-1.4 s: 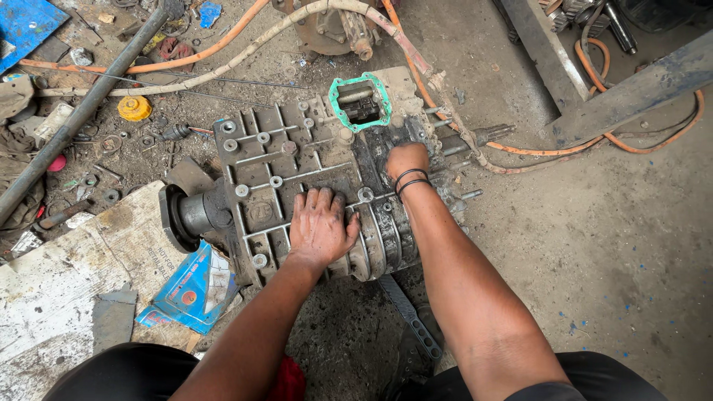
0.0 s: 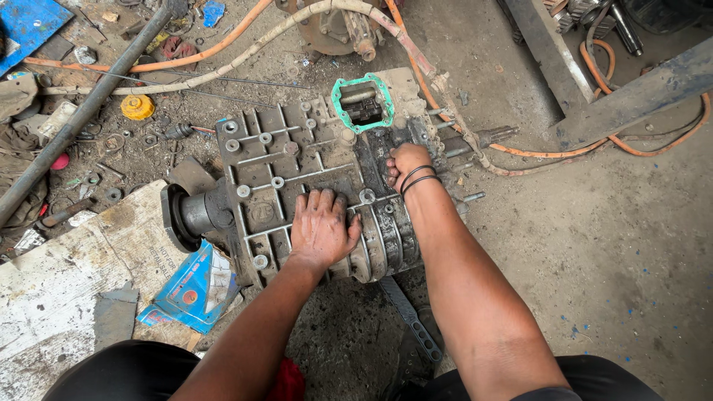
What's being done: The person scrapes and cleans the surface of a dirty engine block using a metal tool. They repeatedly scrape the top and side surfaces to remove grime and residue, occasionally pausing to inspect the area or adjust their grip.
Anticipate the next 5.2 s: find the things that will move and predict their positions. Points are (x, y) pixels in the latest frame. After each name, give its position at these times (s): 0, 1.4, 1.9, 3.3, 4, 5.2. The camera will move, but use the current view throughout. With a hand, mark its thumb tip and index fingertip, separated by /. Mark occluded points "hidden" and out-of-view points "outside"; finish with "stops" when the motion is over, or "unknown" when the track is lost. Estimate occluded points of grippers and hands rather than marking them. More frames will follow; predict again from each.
flat metal scraper blade: hidden hidden (379, 145) (399, 131) (384, 139) (400, 130)
right hand: (392, 155)/(392, 153) (385, 150)/(384, 155) (383, 153)/(386, 152) (404, 143)/(405, 141) (395, 154)/(397, 154) (420, 131)/(422, 132)

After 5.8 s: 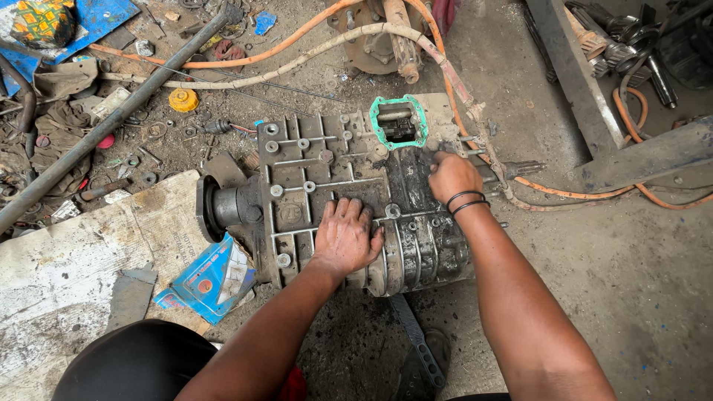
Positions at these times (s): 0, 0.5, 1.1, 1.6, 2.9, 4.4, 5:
flat metal scraper blade: (432, 163) hidden hidden (416, 105) (446, 134) (439, 122) (440, 121)
right hand: (434, 166)/(433, 160) (436, 167)/(436, 168) (446, 148)/(446, 151) (425, 128)/(430, 131) (444, 133)/(442, 131) (427, 133)/(435, 135) (425, 133)/(438, 137)

